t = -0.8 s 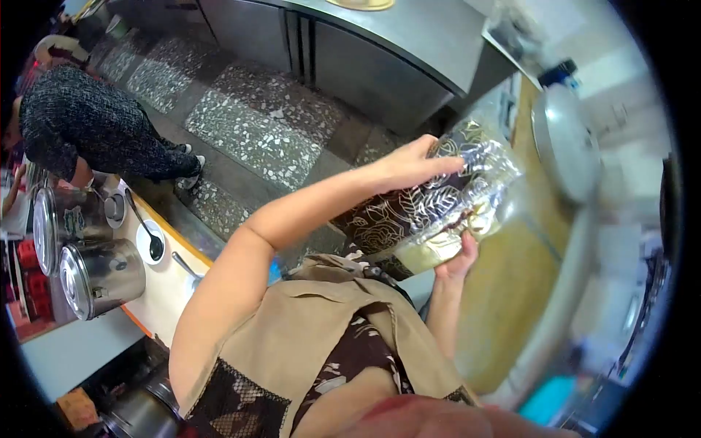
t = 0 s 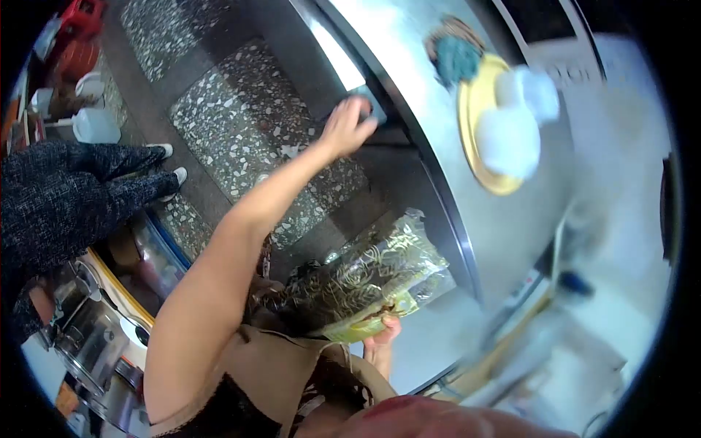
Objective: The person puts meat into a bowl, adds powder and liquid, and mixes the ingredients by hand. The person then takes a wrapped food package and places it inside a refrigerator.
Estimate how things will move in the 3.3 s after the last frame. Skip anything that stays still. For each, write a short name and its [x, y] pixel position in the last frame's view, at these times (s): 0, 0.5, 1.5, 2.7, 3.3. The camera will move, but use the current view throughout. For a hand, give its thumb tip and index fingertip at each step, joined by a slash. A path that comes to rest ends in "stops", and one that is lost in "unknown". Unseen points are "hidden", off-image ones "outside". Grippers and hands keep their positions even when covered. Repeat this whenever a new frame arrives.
brown and gold wrapped food package: [361, 279] [299, 150] [358, 73] hidden hidden
stainless steel refrigerator door: [307, 60] [176, 125] [169, 147] [197, 115] [388, 375]
left hand: [372, 121]/[364, 110] [120, 180]/[123, 190] [99, 262]/[93, 251] [126, 218]/[127, 217] [417, 325]/[425, 283]
right hand: [387, 321]/[382, 299] [317, 172]/[316, 164] [391, 77]/[387, 77] [331, 124]/[344, 120] [377, 412]/[376, 408]

